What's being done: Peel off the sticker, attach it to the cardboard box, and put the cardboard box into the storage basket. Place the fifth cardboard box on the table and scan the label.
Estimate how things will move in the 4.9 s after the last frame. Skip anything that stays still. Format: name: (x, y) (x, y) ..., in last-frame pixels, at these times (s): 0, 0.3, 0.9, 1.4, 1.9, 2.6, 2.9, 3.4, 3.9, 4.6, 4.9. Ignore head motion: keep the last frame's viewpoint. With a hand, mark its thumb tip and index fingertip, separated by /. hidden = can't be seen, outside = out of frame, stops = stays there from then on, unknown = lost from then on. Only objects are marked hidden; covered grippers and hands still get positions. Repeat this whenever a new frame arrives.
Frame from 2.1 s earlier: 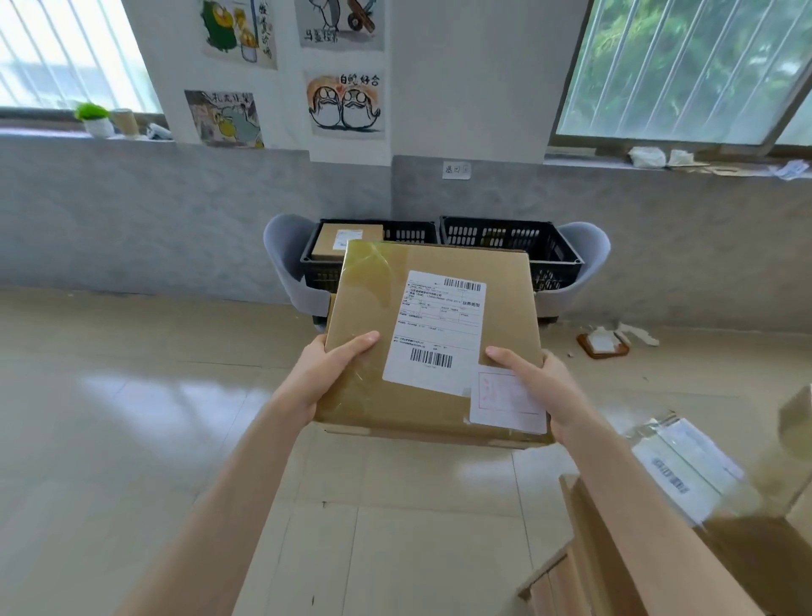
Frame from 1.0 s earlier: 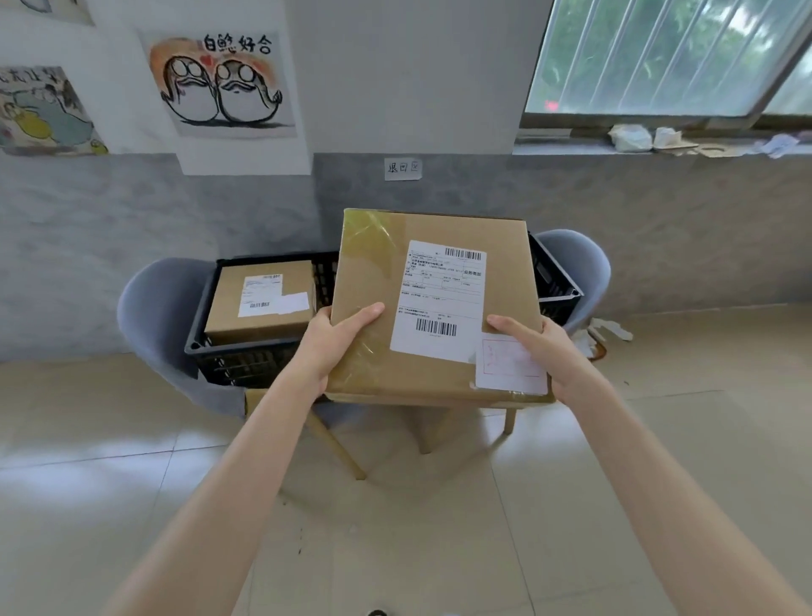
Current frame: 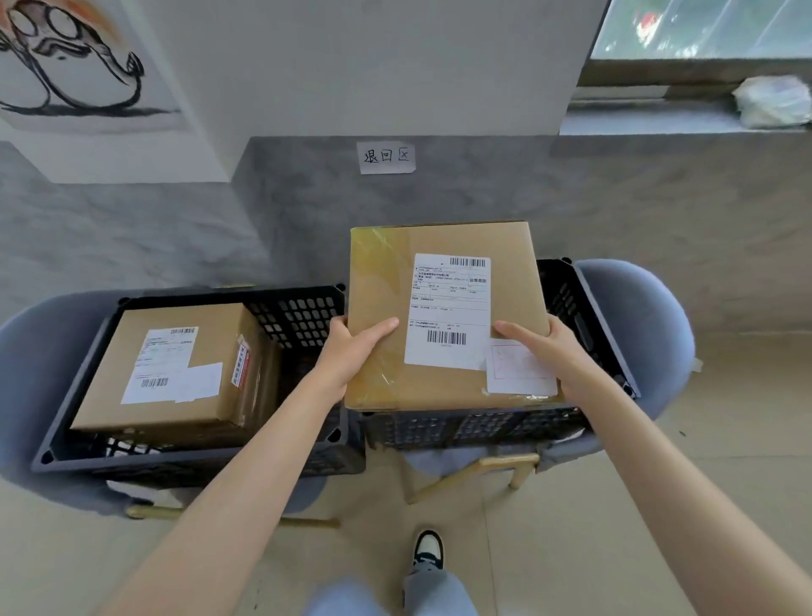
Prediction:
cardboard box with yellow tape, shipping label and sticker: (450, 315) (451, 311) (437, 334) (434, 343) (429, 355) (427, 361) (427, 356) (427, 358) (427, 358) (427, 358) hidden
left hand: (396, 314)/(358, 317) (409, 311)/(380, 315) (404, 332)/(369, 333) (403, 344)/(377, 347) (401, 357)/(378, 360) (400, 365)/(371, 358) (409, 356)/(385, 348) (432, 336)/(417, 320) (460, 328)/(458, 305) unknown
right hand: (495, 322)/(517, 313) (487, 315)/(506, 311) (467, 340)/(481, 338) (463, 348)/(477, 343) (454, 361)/(473, 356) (449, 370)/(468, 369) (453, 361)/(478, 350) (462, 336)/(483, 320) (519, 342)/(558, 319) unknown

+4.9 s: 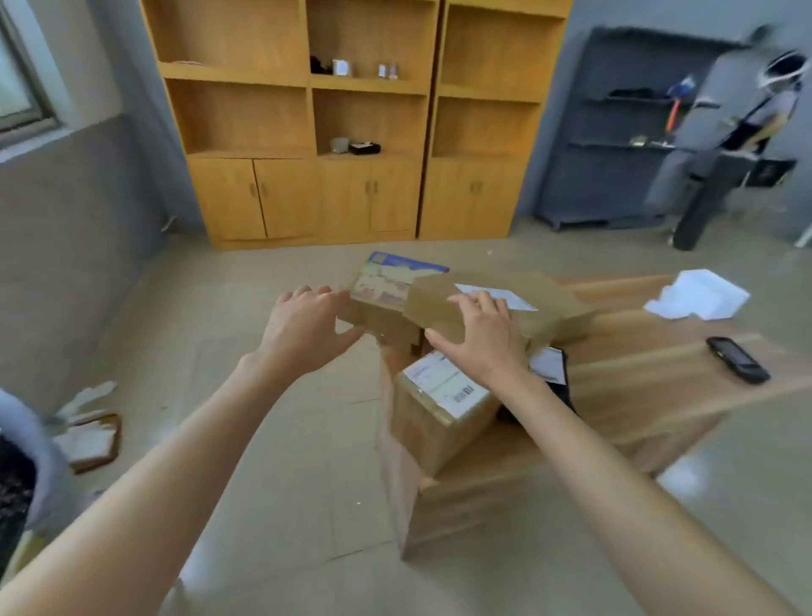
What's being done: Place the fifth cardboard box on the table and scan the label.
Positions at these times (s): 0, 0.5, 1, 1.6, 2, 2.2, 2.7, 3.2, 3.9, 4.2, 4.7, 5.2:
flat cardboard box with diagonal shipping label: (488, 309) (488, 309) (488, 309) (488, 309) (490, 322) (488, 323) (485, 323) (524, 282) (684, 308) (687, 340) (658, 350) (666, 347)
left hand: (366, 319)/(355, 295) (570, 318)/(550, 290) (542, 295)/(517, 278) (499, 289)/(470, 274) (496, 300)/(448, 289) (494, 302)/(443, 294) (489, 304)/(445, 313) (535, 263)/(489, 260) (694, 293)/(646, 291) (705, 325)/(650, 327) (667, 338)/(618, 341) (658, 330)/(616, 312)
right hand: (427, 325)/(448, 294) (632, 338)/(643, 312) (622, 310)/(626, 288) (548, 288)/(541, 270) (524, 298)/(510, 279) (518, 298)/(504, 281) (516, 297)/(510, 296) (559, 267)/(553, 266) (724, 295)/(723, 288) (721, 324)/(716, 321) (688, 336)/(691, 328) (713, 322)/(723, 318)

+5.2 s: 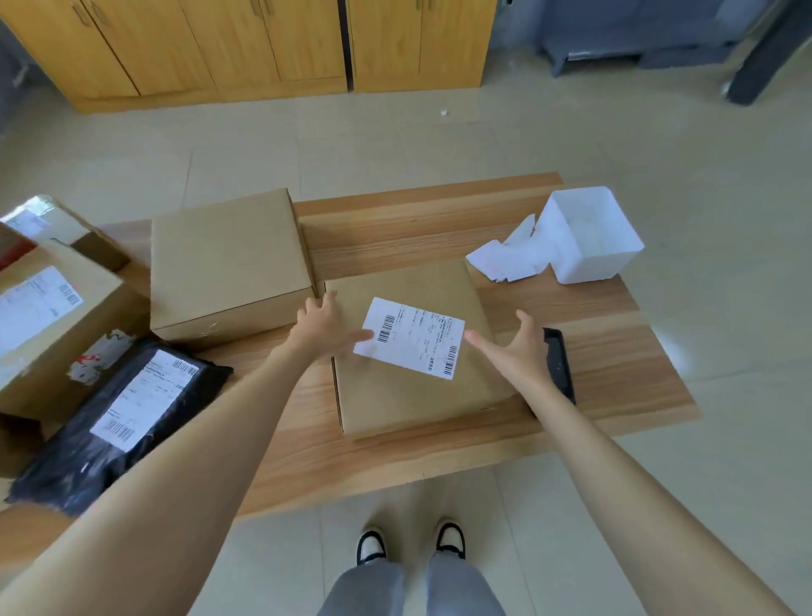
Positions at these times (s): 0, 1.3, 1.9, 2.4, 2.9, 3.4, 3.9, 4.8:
flat cardboard box with diagonal shipping label: (414, 348) (429, 305) (407, 315) stops
black handheld barcode scanner: (557, 365) (557, 365) (557, 365) (557, 365) (546, 370) (545, 374) (510, 341) (405, 394)
left hand: (373, 333)/(331, 288) (395, 306)/(348, 298) (376, 321)/(327, 325) (377, 327)/(318, 327) (386, 371)/(321, 352) (386, 381)/(324, 358) (386, 385)/(329, 364) (382, 380)/(330, 372)
right hand: (465, 328)/(518, 309) (455, 296)/(502, 282) (432, 300)/(462, 289) (507, 324)/(524, 317) (525, 401)/(577, 362) (524, 396)/(550, 384) (496, 359)/(488, 355) (378, 421)/(385, 406)

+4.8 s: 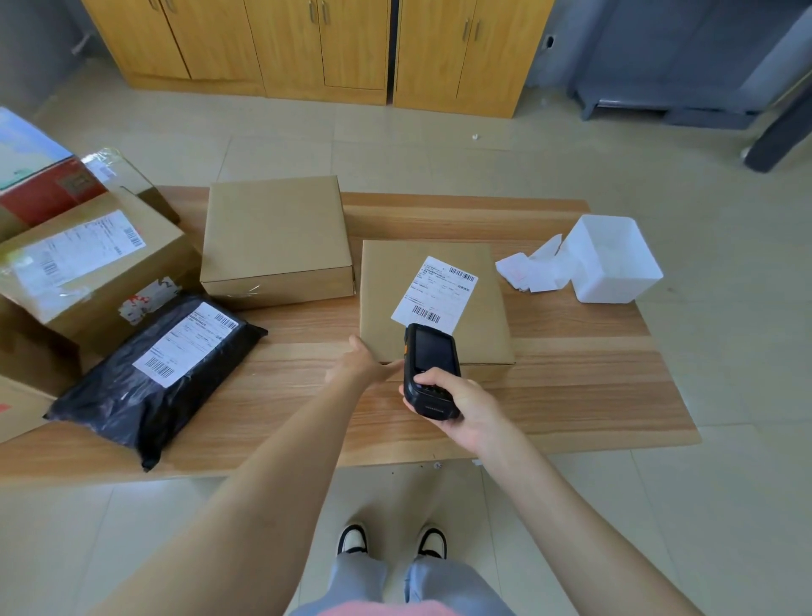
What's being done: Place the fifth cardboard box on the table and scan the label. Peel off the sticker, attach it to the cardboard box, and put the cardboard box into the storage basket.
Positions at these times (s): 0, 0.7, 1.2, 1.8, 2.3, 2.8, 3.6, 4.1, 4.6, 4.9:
black handheld barcode scanner: (431, 371) (532, 338) (566, 370) (562, 384) (566, 389) stops
left hand: (407, 360)/(356, 348) (407, 363)/(354, 337) (401, 365)/(340, 332) (402, 362)/(349, 330) (406, 360)/(353, 332) (405, 323)/(377, 306) (457, 269)/(443, 260) (521, 247)/(504, 242) (515, 255)/(501, 246) (507, 259)/(496, 254)
right hand: (410, 387)/(411, 380) (506, 355)/(539, 342) (548, 388)/(575, 372) (554, 412)/(579, 388) (554, 415)/(576, 397) (540, 333)/(553, 320) (574, 299)/(587, 285) (556, 276)/(558, 262) (517, 276)/(528, 257) (511, 283)/(525, 257)

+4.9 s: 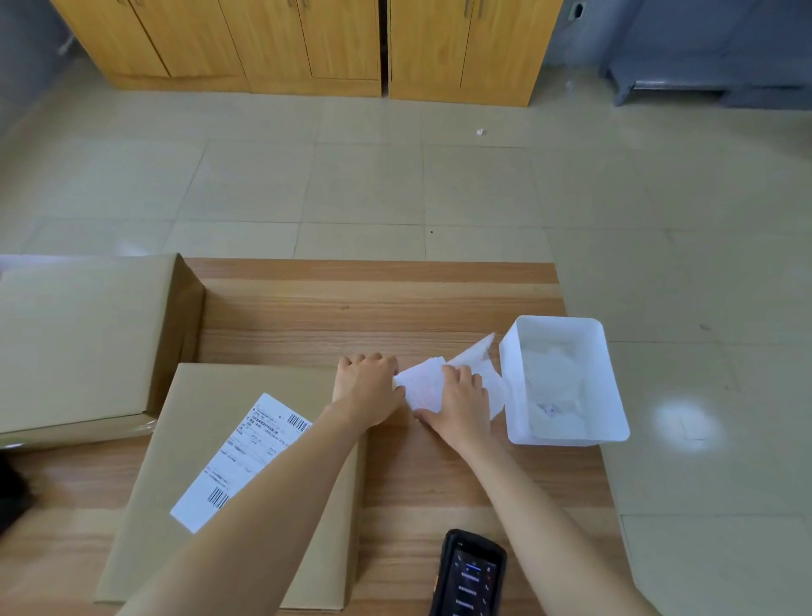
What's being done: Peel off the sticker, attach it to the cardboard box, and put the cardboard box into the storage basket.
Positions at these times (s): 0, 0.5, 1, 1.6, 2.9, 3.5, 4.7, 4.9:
white sticker with red stamp: (422, 384) (422, 385) (420, 399) (437, 365) (439, 410) (452, 399) stops
left hand: (400, 380)/(394, 363) (398, 379)/(393, 361) (392, 380)/(388, 359) (412, 350)/(398, 311) (449, 364)/(453, 373) (460, 351)/(454, 356) stops
right hand: (414, 405)/(444, 362) (418, 410)/(441, 369) (436, 384)/(438, 390) (469, 362)/(454, 350) (458, 356)/(454, 378) (461, 349)/(458, 367) (457, 341)/(451, 343) (460, 343)/(457, 347)

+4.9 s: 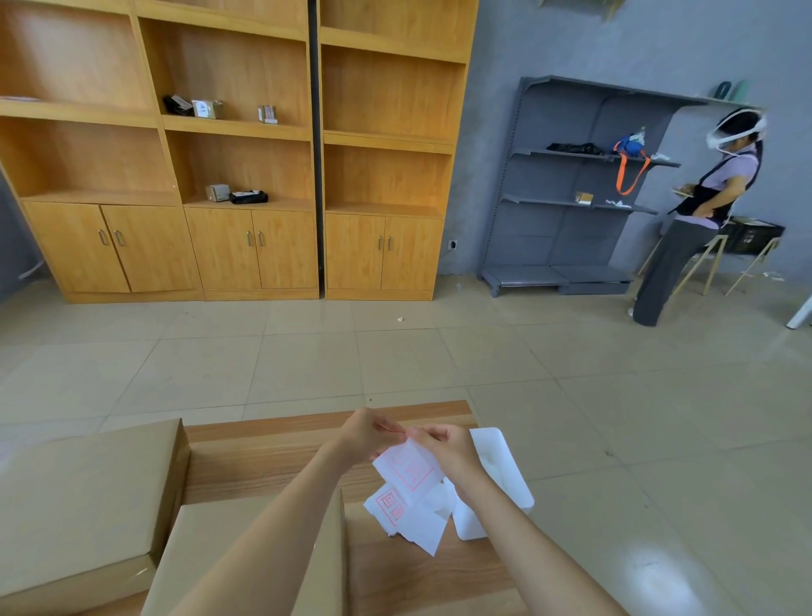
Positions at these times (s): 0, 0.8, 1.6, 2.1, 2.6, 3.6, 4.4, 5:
white sticker with red stamp: (409, 467) (415, 456) (400, 438) (403, 437) (395, 442) (405, 435) (395, 424) (408, 408)
left hand: (405, 438)/(403, 438) (391, 449)/(390, 446) (383, 440)/(380, 429) (389, 443)/(386, 434) (375, 435)/(381, 421) (393, 438)/(379, 403) (380, 434)/(377, 411) (403, 447)/(397, 443)
right hand: (407, 430)/(406, 436) (419, 420)/(417, 431) (401, 448)/(405, 460) (400, 443)/(404, 458) (410, 444)/(407, 446) (421, 435)/(414, 436) (401, 441)/(416, 426) (399, 436)/(402, 427)

